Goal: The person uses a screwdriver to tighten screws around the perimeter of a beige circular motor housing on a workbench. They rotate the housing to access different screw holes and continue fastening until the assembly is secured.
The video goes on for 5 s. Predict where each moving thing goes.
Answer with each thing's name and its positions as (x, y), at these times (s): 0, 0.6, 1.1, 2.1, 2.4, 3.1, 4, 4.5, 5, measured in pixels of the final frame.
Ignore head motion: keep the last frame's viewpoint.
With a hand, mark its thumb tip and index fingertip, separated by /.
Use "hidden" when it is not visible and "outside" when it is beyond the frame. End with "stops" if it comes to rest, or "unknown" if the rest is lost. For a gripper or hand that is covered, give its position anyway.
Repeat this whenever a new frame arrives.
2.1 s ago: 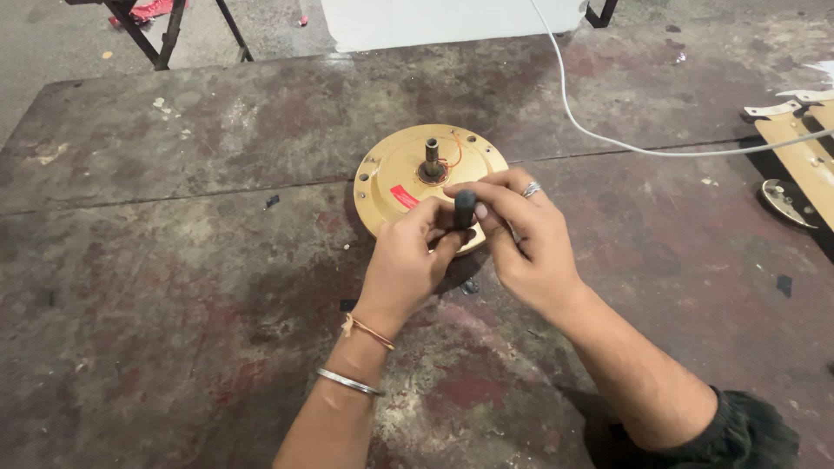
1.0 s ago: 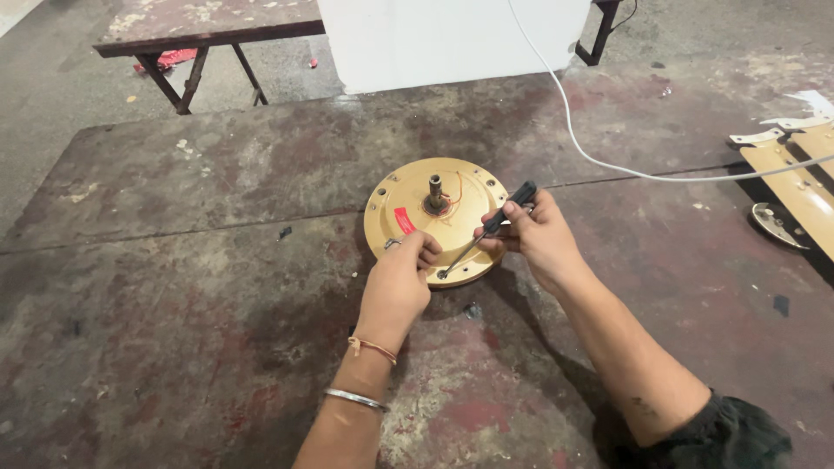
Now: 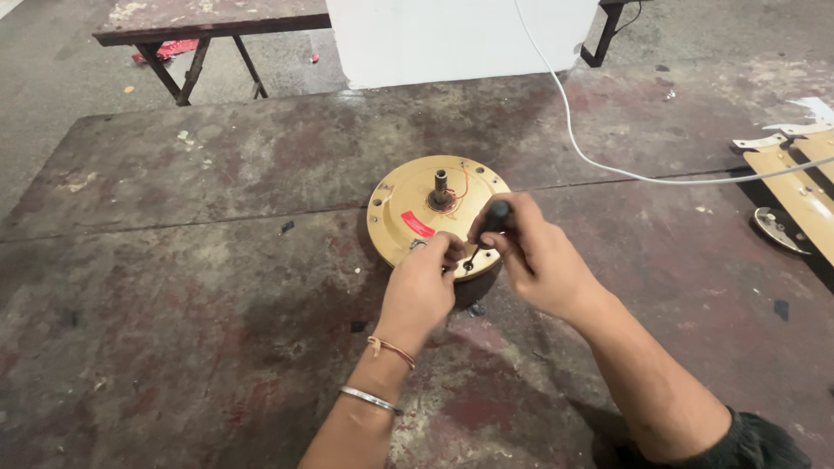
black-handled screwdriver: (489, 232) (518, 221) (526, 218) (527, 239) (533, 239) (532, 233) (516, 260) (487, 261) (473, 261)
left hand: (453, 270)/(456, 248) (471, 277)/(475, 251) (471, 277)/(476, 250) (472, 279)/(477, 251) (470, 279)/(477, 252) (489, 274)/(480, 246) (482, 273)/(464, 262) (473, 286)/(450, 234) (479, 281)/(454, 233)
right hand: (490, 235)/(490, 205) (532, 225)/(519, 203) (535, 220)/(533, 194) (575, 174)/(582, 225) (589, 175)/(595, 222) (579, 166)/(585, 215) (512, 283)/(560, 266) (490, 265)/(536, 257) (507, 260)/(526, 255)

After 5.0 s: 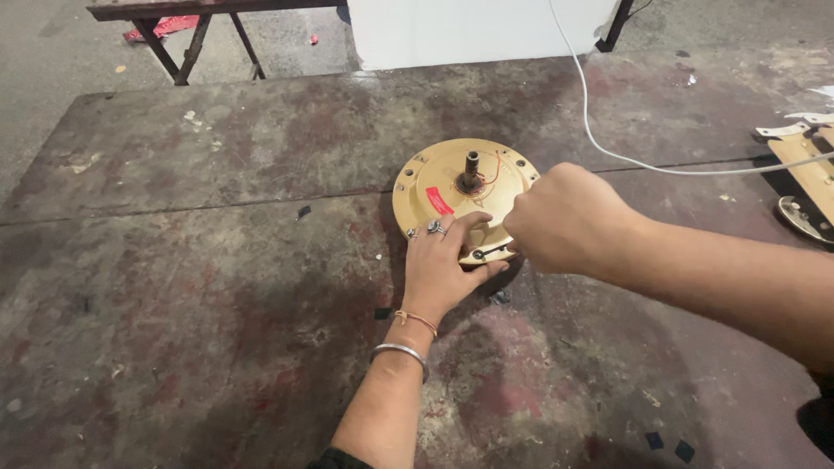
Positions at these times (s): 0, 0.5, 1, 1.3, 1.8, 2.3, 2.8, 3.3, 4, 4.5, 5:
black-handled screwdriver: (504, 246) (488, 252) (495, 249) (497, 248) (535, 254) (544, 267) (556, 189) (557, 201) (533, 214) (521, 217) (522, 205)
right hand: (540, 247)/(560, 241) (515, 247)/(519, 236) (516, 246)/(538, 222) (516, 245)/(552, 226) (529, 259)/(563, 259) (533, 277)/(540, 255) (572, 187)/(585, 154) (564, 192)/(579, 170) (532, 207)/(547, 179) (510, 211)/(524, 174) (524, 203)/(533, 168)

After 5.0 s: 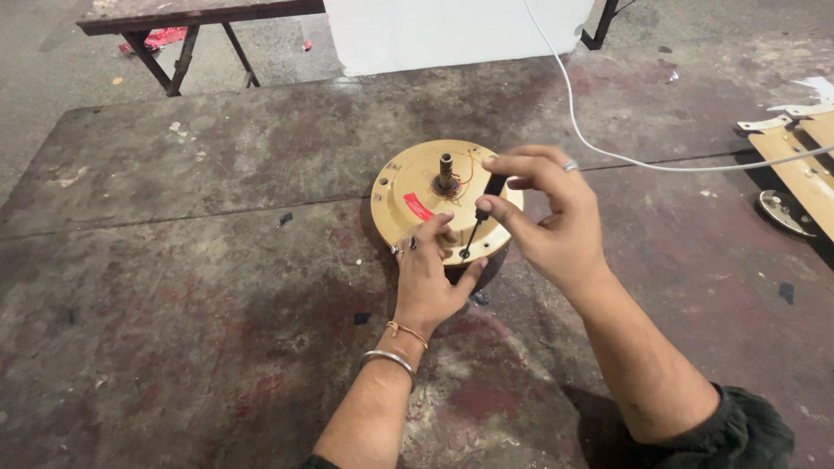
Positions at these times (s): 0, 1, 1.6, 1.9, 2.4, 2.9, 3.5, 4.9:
black-handled screwdriver: (486, 206) (476, 219) (463, 230) (470, 217) (473, 216) (475, 214) (459, 233) (530, 233)
left hand: (482, 264)/(447, 215) (479, 234)/(470, 184) (469, 233)/(453, 176) (461, 234)/(455, 167) (467, 224)/(455, 173) (470, 248)/(461, 179) (472, 236)/(463, 197) (389, 229)/(366, 217)
right hand: (489, 204)/(494, 169) (488, 208)/(474, 191) (467, 222)/(458, 199) (483, 207)/(467, 189) (483, 205)/(467, 183) (482, 217)/(475, 176) (458, 244)/(443, 207) (502, 204)/(513, 217)

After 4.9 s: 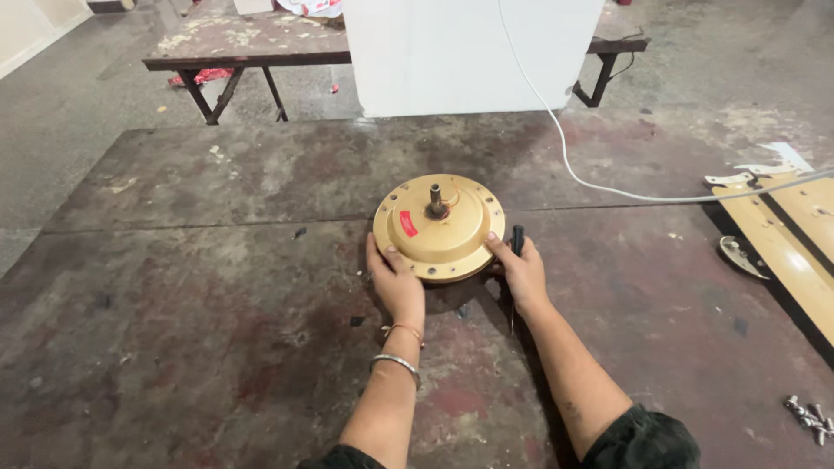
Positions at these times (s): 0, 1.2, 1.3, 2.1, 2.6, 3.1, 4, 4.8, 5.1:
beige circular motor housing: (439, 227) (449, 225) (454, 220) (439, 236) (470, 211) (451, 234) (454, 230) (445, 229) (443, 227)
black-handled screwdriver: (516, 261) (529, 229) (541, 221) (481, 269) (569, 195) (534, 225) hidden (524, 205) (518, 198)
left hand: (391, 248)/(372, 238) (380, 239)/(380, 221) (374, 242)/(387, 218) (443, 259)/(473, 245) (393, 244)/(407, 228) (379, 243)/(382, 228) (453, 257)/(449, 224) (455, 261)/(452, 238) (489, 275)/(472, 232)
right hand: (491, 233)/(502, 246) (509, 213)/(517, 221) (512, 208)/(531, 221) (449, 256)/(462, 221) (531, 184)/(554, 198) (510, 215)/(520, 230) (596, 327)/(598, 325) (522, 222)/(532, 206) (521, 188)/(525, 144)

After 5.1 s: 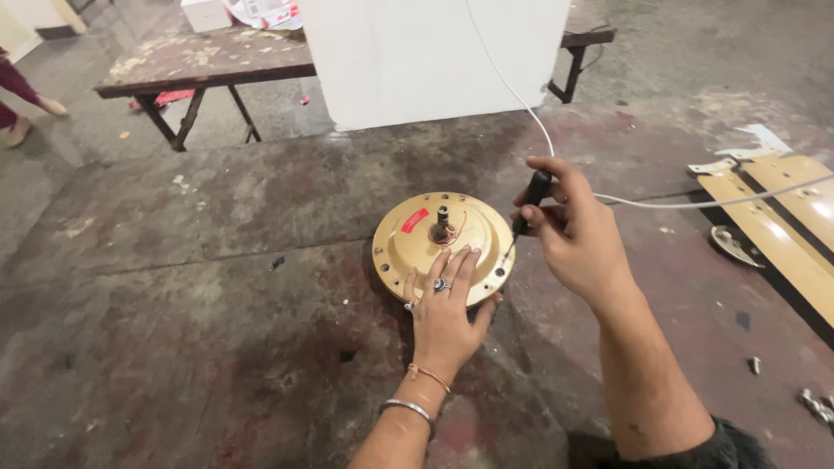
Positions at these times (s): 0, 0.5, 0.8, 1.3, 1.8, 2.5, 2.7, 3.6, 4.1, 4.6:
beige circular motor housing: (443, 250) (450, 241) (451, 242) (453, 245) (451, 245) (453, 249) (452, 249) (460, 248) stops
black-handled screwdriver: (525, 218) (519, 216) (517, 220) (515, 219) (506, 227) (499, 244) (503, 244) (490, 250) (475, 261) (477, 252)
left hand: (496, 298)/(475, 253) (500, 295)/(472, 253) (501, 295)/(473, 254) (501, 292)/(474, 256) (495, 296)/(482, 250) (506, 300)/(470, 245) (506, 299)/(469, 246) (480, 270)/(462, 222) (481, 275)/(458, 236) (480, 266)/(446, 218)
right hand: (528, 206)/(529, 159) (529, 213)/(517, 168) (525, 214)/(516, 169) (519, 214)/(515, 167) (499, 220)/(504, 174) (498, 232)/(485, 203) (497, 218)/(495, 198) (485, 230)/(487, 213) (464, 273)/(460, 248) (470, 264)/(463, 239)

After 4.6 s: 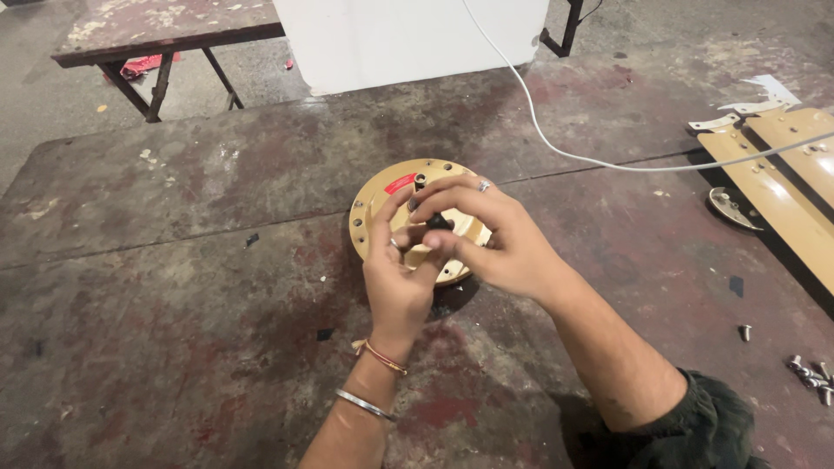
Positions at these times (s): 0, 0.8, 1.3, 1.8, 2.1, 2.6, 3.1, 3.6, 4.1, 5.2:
left hand: (447, 241)/(410, 191) (450, 249)/(416, 184) (451, 249)/(419, 187) (450, 251)/(420, 186) (443, 246)/(411, 191) (445, 243)/(413, 193) (444, 253)/(419, 195) (457, 252)/(425, 197) (433, 249)/(417, 202) (456, 252)/(436, 198)
right hand: (433, 240)/(422, 215) (449, 221)/(426, 198) (449, 223)/(430, 193) (448, 226)/(433, 191) (434, 245)/(428, 215) (430, 250)/(421, 219) (432, 249)/(423, 218) (436, 240)/(435, 215) (429, 248)/(415, 219) (451, 222)/(436, 185)

